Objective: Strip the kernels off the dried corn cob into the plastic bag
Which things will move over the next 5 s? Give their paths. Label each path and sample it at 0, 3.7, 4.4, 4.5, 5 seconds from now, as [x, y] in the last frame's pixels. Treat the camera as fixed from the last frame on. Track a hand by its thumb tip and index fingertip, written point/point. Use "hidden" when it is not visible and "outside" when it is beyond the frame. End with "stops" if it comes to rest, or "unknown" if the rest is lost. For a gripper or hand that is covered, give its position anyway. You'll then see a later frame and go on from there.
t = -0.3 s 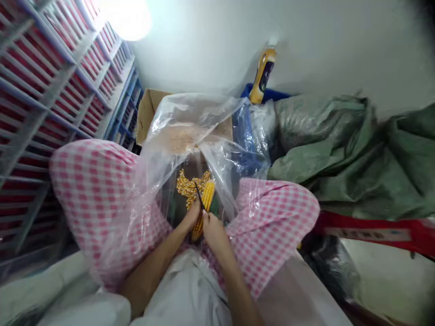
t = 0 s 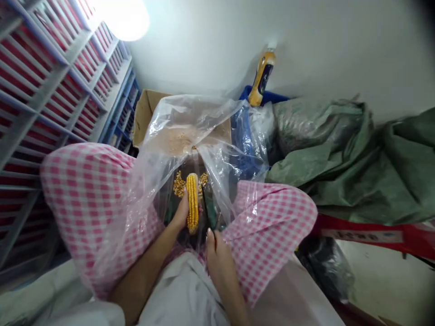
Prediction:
orange-handled tool with black shaft: [209, 234] [201, 217] [197, 218] [196, 216] [203, 213]
left hand: [185, 189]/[199, 197] [184, 189]/[191, 191] [184, 192]/[188, 196] [184, 192]/[188, 196] [187, 190]/[194, 194]
right hand: [210, 234]/[203, 241] [201, 216]/[198, 225] [197, 209]/[192, 224] [198, 208]/[190, 222] [202, 211]/[203, 219]

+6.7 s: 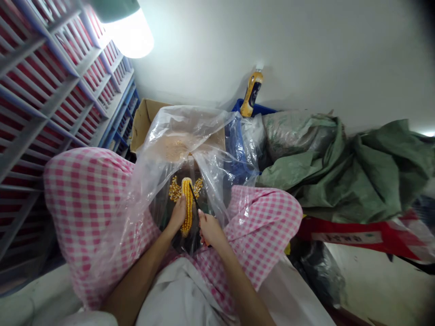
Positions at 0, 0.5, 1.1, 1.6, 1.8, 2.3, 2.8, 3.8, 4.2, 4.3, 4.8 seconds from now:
dried yellow corn cob: [188, 206] [187, 207] [188, 206] [189, 206] [189, 207] [188, 208] [188, 208] [183, 197] stops
orange-handled tool with black shaft: [199, 214] [201, 214] [208, 212] [204, 217] [205, 219] [201, 221] [200, 216] [201, 261] [197, 258] [197, 257] [193, 252]
left hand: [184, 194]/[189, 196] [185, 196]/[188, 201] [188, 194]/[193, 198] [189, 195]/[192, 200] [191, 197]/[190, 204] [190, 197]/[191, 202] [188, 196]/[191, 203] [178, 188]/[190, 196] [174, 189]/[188, 196] stops
right hand: [200, 211]/[195, 224] [200, 210]/[197, 225] [210, 203]/[205, 217] [204, 214]/[202, 228] [204, 216]/[203, 230] [204, 213]/[200, 227] [202, 209]/[196, 222] [203, 262]/[198, 273] [196, 259]/[194, 266] [195, 258]/[193, 264] [193, 249]/[190, 256]

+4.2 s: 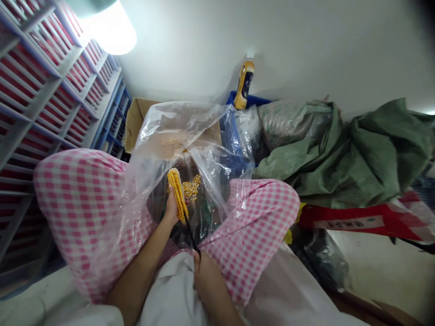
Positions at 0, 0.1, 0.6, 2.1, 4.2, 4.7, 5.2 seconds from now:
orange-handled tool with black shaft: [197, 252] [196, 251] [193, 246] [192, 252] [192, 240] [193, 236] [204, 218]
right hand: [196, 253]/[194, 259] [195, 252]/[193, 258] [193, 243]/[191, 250] [194, 244]/[186, 264] [194, 231]/[187, 248] [195, 227]/[188, 245] [199, 215]/[198, 227]

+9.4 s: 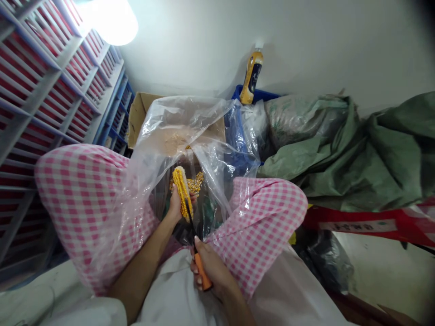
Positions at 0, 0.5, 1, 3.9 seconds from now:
orange-handled tool with black shaft: [195, 246] [195, 236] [200, 232] [196, 223]
right hand: [196, 237]/[191, 254] [193, 233]/[190, 246] [196, 230]/[196, 239] [197, 216]/[191, 231]

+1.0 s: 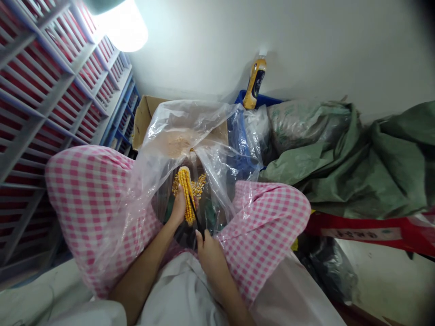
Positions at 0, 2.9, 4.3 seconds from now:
orange-handled tool with black shaft: [201, 235] [197, 225] [199, 219]
left hand: [179, 186]/[196, 193] [187, 188]/[194, 193] [190, 189]/[196, 194]
right hand: [198, 232]/[197, 242] [199, 219]/[193, 234] [201, 214]/[195, 228]

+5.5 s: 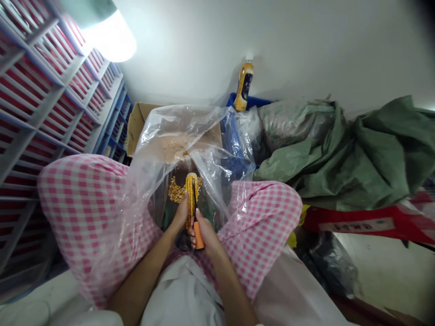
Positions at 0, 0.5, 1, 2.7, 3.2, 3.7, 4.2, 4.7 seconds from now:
dried yellow corn cob: [192, 201] [196, 204] [199, 207] [200, 208] [195, 208] stops
orange-handled tool with black shaft: [196, 215] [206, 209] [204, 212] [196, 205] [189, 207] stops
left hand: [186, 191]/[198, 202] [193, 191]/[205, 197] [197, 197]/[210, 205] [202, 199]/[206, 199] [196, 198]/[202, 197] [197, 198]/[200, 198] [201, 201]/[199, 199] [197, 203]/[196, 200]
right hand: [198, 209]/[192, 224] [209, 203]/[205, 199] [209, 207]/[202, 205] [212, 184]/[206, 185] [206, 184]/[197, 188] [203, 191]/[203, 184] [203, 191]/[206, 188] [199, 191]/[201, 187]

